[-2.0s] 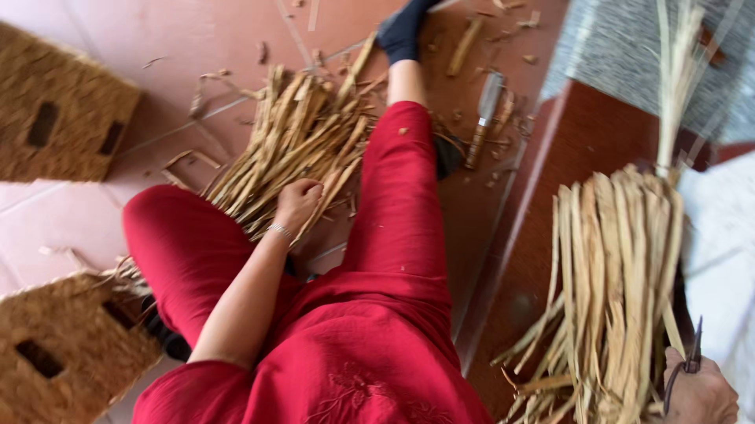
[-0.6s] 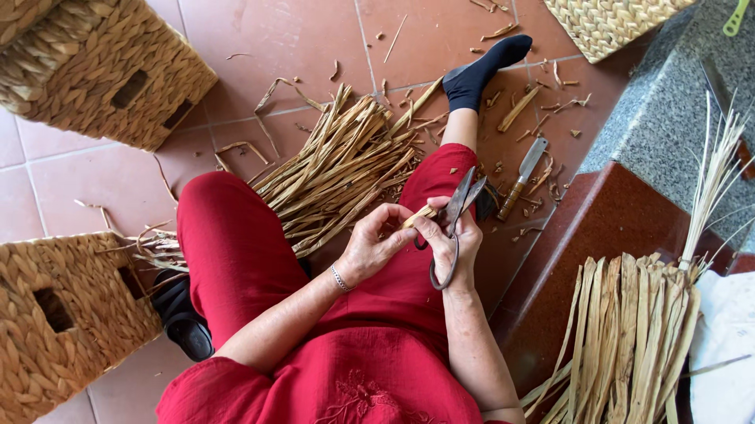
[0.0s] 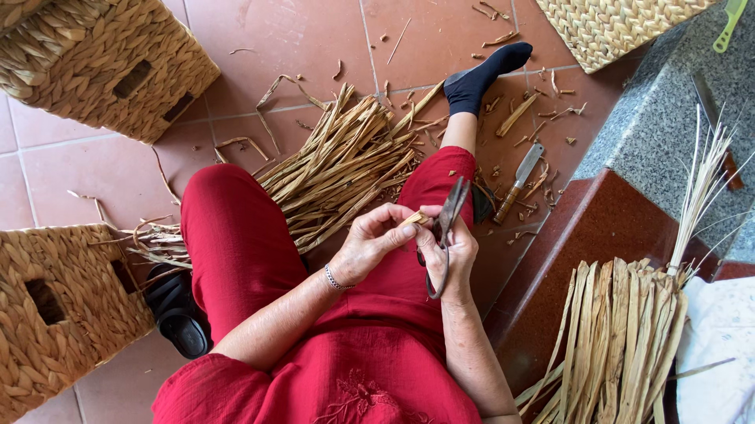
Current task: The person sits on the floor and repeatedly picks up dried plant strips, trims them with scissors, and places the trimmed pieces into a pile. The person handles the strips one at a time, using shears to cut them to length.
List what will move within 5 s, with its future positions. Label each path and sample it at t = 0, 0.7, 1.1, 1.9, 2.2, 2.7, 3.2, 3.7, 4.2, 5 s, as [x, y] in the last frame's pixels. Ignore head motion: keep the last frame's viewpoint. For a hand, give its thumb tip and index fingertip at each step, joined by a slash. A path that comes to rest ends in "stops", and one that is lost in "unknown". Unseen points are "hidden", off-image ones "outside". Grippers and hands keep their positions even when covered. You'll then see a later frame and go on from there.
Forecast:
dark metal scissors: [444, 230] [407, 244] [406, 244] [431, 228] [441, 234] [493, 222] [562, 194] [658, 185] [452, 226] [452, 211]
dried plant strip: [408, 223] [390, 207] [388, 207] [393, 217] [392, 250] [423, 248] [456, 227] [477, 239] [396, 240] [399, 231]
left hand: [407, 228]/[415, 219] [393, 208]/[395, 207] [390, 204]/[395, 210] [396, 220]/[401, 205] [410, 235]/[412, 244] [428, 250]/[426, 263] [419, 256]/[411, 270] [410, 273]/[402, 286] [403, 242]/[402, 255] [367, 259]/[366, 277]
right hand: [416, 225]/[424, 213] [392, 239]/[406, 218] [393, 236]/[403, 234] [405, 221]/[406, 216] [421, 223]/[420, 227] [479, 201]/[471, 215] [558, 164]/[556, 171] [656, 154]/[650, 162] [449, 203]/[434, 212] [430, 193]/[447, 184]

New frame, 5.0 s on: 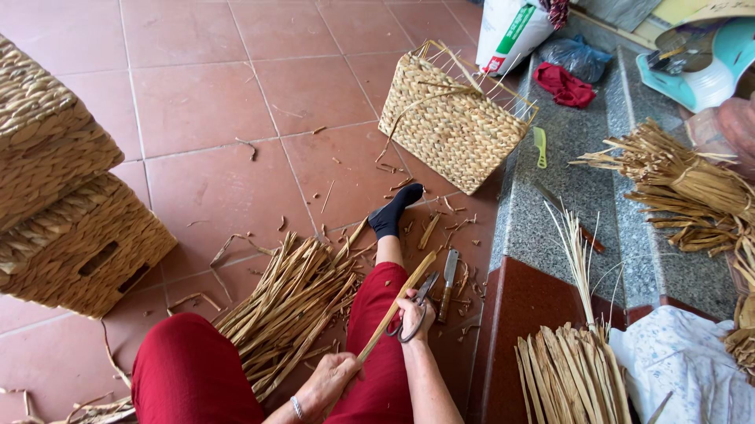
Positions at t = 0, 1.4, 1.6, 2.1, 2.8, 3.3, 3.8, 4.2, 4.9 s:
dark metal scissors: [416, 304] [388, 317] [367, 357] [375, 380] [463, 354] outside outside outside [467, 287]
dried plant strip: [380, 330] [295, 343] [304, 318] [323, 360] [438, 379] outside outside hidden hidden
left hand: [358, 362]/[360, 380] [280, 358]/[300, 347] [303, 340]/[312, 347] [301, 371]/[307, 369] outside/[337, 418] outside [274, 418]/[286, 400] [275, 401]/[284, 383] [278, 341]/[281, 336]
right hand: [396, 293]/[407, 284] [369, 306]/[367, 307] [349, 354]/[345, 328] [359, 375]/[360, 369] [441, 351]/[439, 330] outside outside outside [495, 281]/[452, 283]

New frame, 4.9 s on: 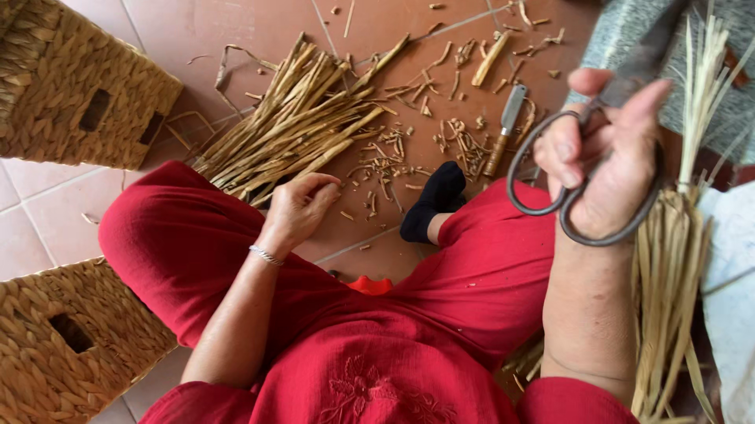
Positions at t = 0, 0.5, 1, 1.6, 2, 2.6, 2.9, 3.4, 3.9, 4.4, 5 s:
dark metal scissors: [608, 118] [496, 54] [445, 45] [390, 42] [346, 56] [362, 68] [351, 59] [354, 57] [386, 44] [495, 4] [410, 42]
dried plant strip: hidden hidden [374, 75] [318, 53] [300, 67] [307, 75] [312, 68] [316, 60] [333, 64] [374, 73] [385, 28]
left hand: [333, 184]/[335, 179] [341, 172]/[330, 149] [366, 95]/[366, 92] [328, 38]/[335, 36] [317, 24]/[322, 28] [324, 27]/[332, 35] [328, 41]/[336, 53] [327, 41]/[335, 57] [344, 48]/[355, 70] [356, 87]/[359, 115] [359, 67]/[368, 94]
right hand: [669, 107]/[580, 112] [497, 31]/[469, 42] [409, 51]/[428, 25] [362, 42]/[365, 24] [328, 50]/[327, 26] [343, 60]/[348, 56] [338, 55]/[337, 38] [343, 51]/[338, 57] [357, 47]/[361, 43] outside [389, 26]/[390, 50]

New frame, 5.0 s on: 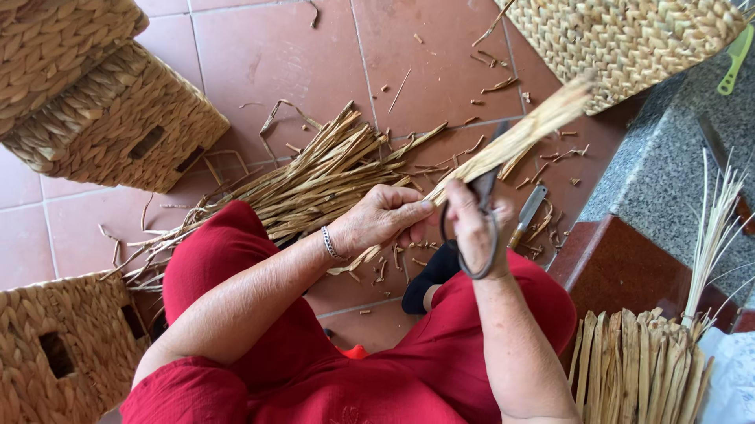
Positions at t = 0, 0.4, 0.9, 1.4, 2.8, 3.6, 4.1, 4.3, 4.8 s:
dark metal scissors: [481, 198] [591, 215] [641, 219] [642, 209] [491, 182] [503, 179] [609, 200] [635, 210] [566, 220]
dried plant strip: [460, 179] [532, 197] [524, 179] [463, 154] [421, 171] [442, 188] [486, 217] [489, 219] [432, 152]
left hand: [428, 208]/[429, 228] [416, 239]/[414, 258] [367, 175]/[361, 171] [313, 87]/[319, 82] [380, 211]/[401, 203] [434, 199]/[428, 223] [420, 244]/[414, 264] [407, 246]/[403, 261] [392, 192]/[396, 200]
right hand: [465, 182]/[459, 197] [600, 173]/[592, 188] [657, 184]/[638, 195] [671, 193]/[638, 188] [478, 165]/[464, 160] [480, 160]/[473, 173] [608, 165]/[593, 172] [643, 180]/[628, 186] [558, 189]/[541, 192]

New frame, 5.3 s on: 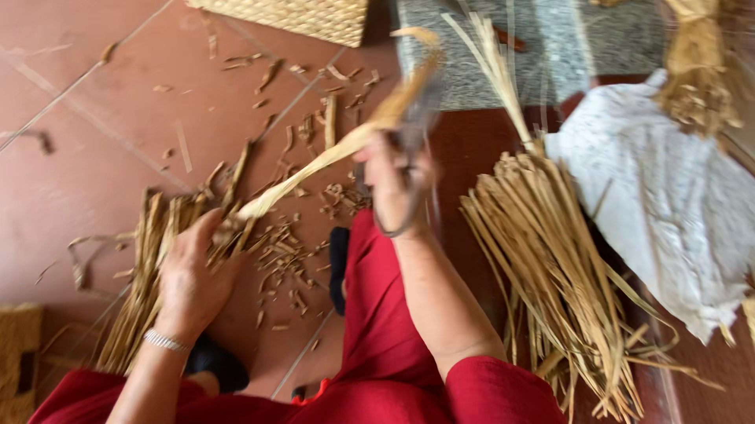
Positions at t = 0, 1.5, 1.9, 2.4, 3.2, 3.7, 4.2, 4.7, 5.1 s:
dark metal scissors: [409, 153] [549, 311] [552, 230] [351, 169] [239, 227] [243, 227] [252, 203] [318, 139] [440, 94]
dried plant strip: [336, 153] [618, 304] hidden hidden hidden hidden hidden hidden hidden
dried plant strip: hidden hidden hidden [207, 234] [193, 234] [201, 229] [225, 232] [266, 230] [335, 187]
left hand: [240, 255]/[217, 214] [215, 289]/[212, 289] [233, 294]/[228, 281] [212, 239]/[200, 235] [202, 237]/[197, 232] [207, 235]/[205, 232] [231, 235]/[235, 229] [257, 254]/[276, 265] [261, 283]/[276, 293]
right hand: [380, 145]/[375, 150] [569, 286]/[547, 285] [567, 220]/[546, 208] [336, 161]/[325, 158] [210, 224]/[209, 217] [219, 222]/[223, 227] [225, 213]/[228, 215] [288, 140]/[296, 146] [420, 68]/[423, 76]

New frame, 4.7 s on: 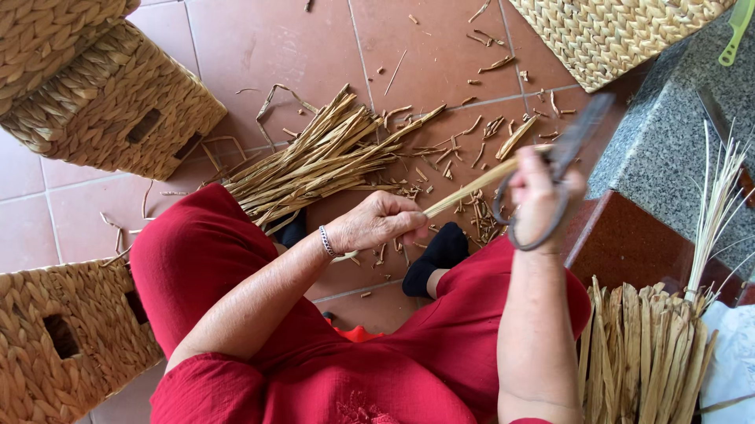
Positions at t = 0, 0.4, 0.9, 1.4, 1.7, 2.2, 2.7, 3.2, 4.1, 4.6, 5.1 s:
dark metal scissors: [554, 171] [681, 211] [627, 187] [469, 206] [464, 207] [457, 196] [688, 266] outside [559, 237] [457, 158] [407, 179]
dried plant strip: [442, 205] [517, 214] [398, 231] [410, 170] [409, 179] [424, 197] [656, 178] outside hidden hidden hidden
dried plant strip: hidden hidden hidden hidden hidden hidden hidden hidden [418, 135] [419, 172] [358, 212]
left hand: [421, 218]/[421, 236] [405, 241]/[404, 257] [396, 206]/[417, 203] [394, 177]/[396, 185] [399, 184]/[399, 192] [426, 235]/[434, 231] [377, 180]/[378, 173] [328, 184]/[330, 170] [384, 189]/[390, 185] [393, 173]/[402, 160] [371, 141]/[376, 136]
right hand: [528, 152]/[528, 162] [684, 175]/[679, 183] [608, 163]/[612, 156] [441, 206]/[460, 168] [443, 192]/[452, 178] [437, 185]/[434, 187] [654, 258]/[678, 238] outside [538, 226]/[541, 208] [422, 166]/[430, 150] [387, 178]/[392, 155]

